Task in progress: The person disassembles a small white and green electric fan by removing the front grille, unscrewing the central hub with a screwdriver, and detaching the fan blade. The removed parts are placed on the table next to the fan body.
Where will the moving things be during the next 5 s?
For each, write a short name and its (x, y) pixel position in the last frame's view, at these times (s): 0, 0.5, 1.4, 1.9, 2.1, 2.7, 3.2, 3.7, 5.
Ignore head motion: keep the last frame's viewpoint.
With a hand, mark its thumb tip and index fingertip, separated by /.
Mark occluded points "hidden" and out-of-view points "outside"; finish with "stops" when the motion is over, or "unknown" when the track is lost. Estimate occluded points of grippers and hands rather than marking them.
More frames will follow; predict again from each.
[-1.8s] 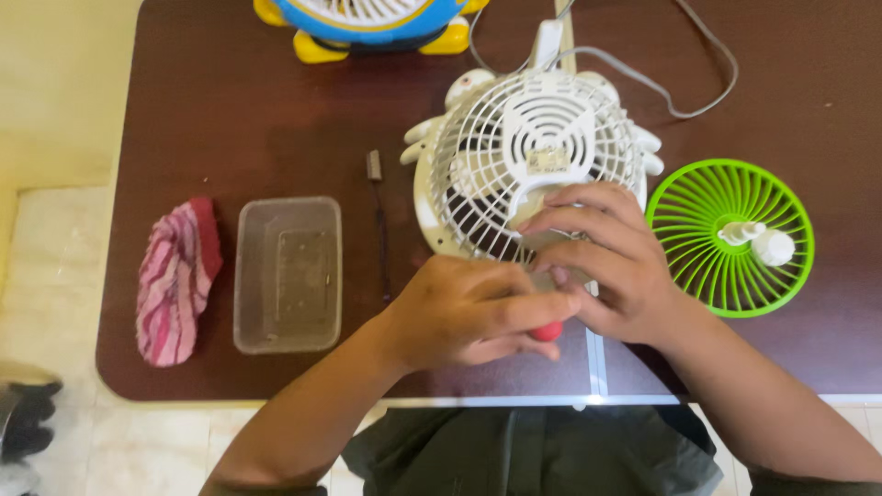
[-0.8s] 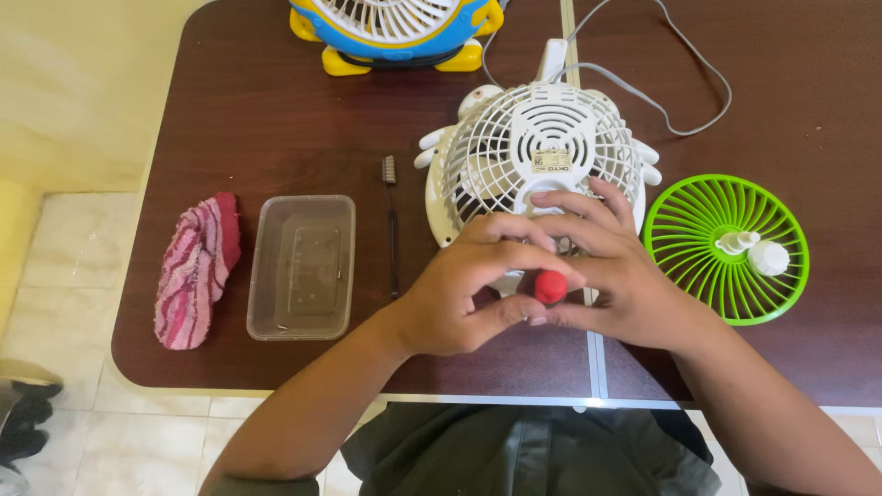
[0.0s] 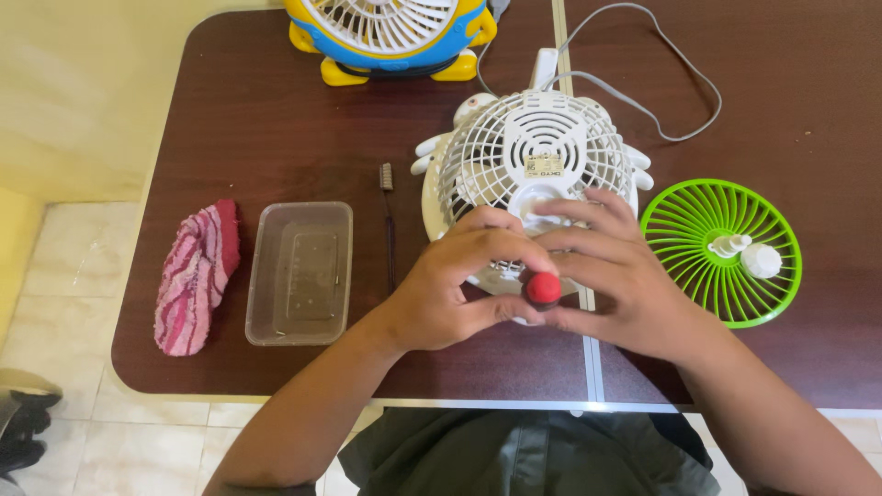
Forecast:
red and black screwdriver: (540, 289) (552, 245) (554, 225) (559, 226) (556, 222) (551, 250) (538, 240) (545, 240) (544, 226)
left hand: (536, 320)/(542, 268) (556, 283)/(561, 222) (566, 257)/(562, 201) (548, 242)/(564, 203) (547, 237)/(558, 200) (561, 284)/(568, 230) (555, 272)/(555, 223) (558, 273)/(555, 216) (543, 254)/(549, 212)
right hand: (544, 324)/(535, 273) (543, 282)/(545, 238) (542, 265)/(552, 224) (548, 264)/(550, 246) (543, 262)/(551, 232) (554, 285)/(554, 235) (561, 254)/(556, 228) (540, 272)/(540, 237) (547, 262)/(542, 226)

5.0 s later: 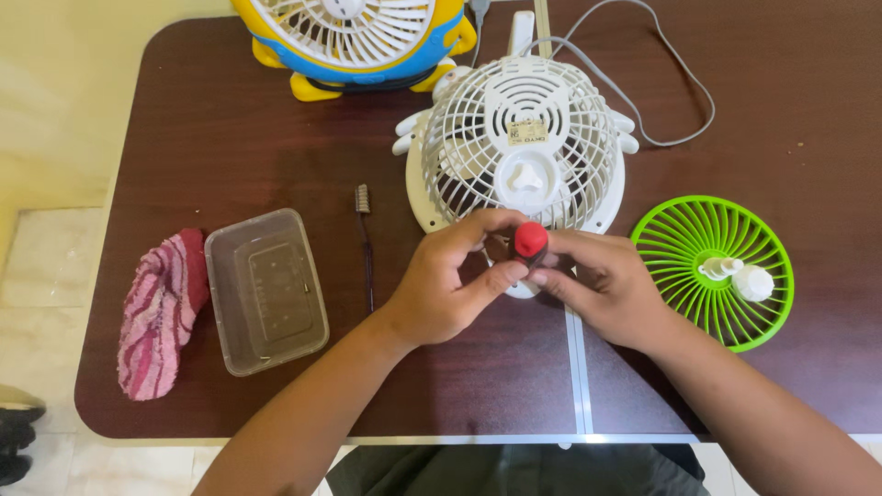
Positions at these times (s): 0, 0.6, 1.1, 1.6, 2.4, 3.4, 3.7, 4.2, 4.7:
left hand: (528, 277)/(533, 234) (545, 293)/(538, 241) (538, 285)/(536, 227) (529, 269)/(535, 221) (532, 287)/(534, 226) (523, 270)/(521, 223) (531, 276)/(519, 219) (535, 275)/(524, 221) (540, 281)/(526, 220)
right hand: (534, 282)/(528, 245) (530, 294)/(531, 263) (527, 295)/(525, 250) (540, 279)/(527, 247) (533, 283)/(527, 247) (527, 273)/(522, 235) stops

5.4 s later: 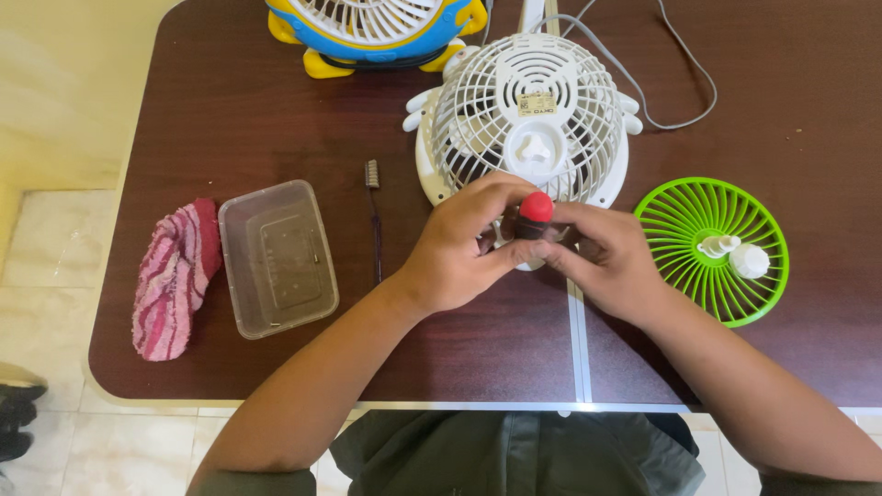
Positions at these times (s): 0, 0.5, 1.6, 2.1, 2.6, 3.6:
red and black screwdriver: (531, 219) (487, 182) (529, 218) (538, 226) (523, 211) (489, 231)
left hand: (548, 256)/(535, 210) (508, 202)/(494, 175) (545, 246)/(547, 164) (550, 255)/(542, 185) (543, 233)/(529, 188) (499, 234)/(522, 207)
right hand: (540, 252)/(536, 212) (539, 290)/(541, 251) (539, 280)/(547, 241) (532, 289)/(547, 262) (528, 276)/(544, 257) (533, 269)/(550, 250)

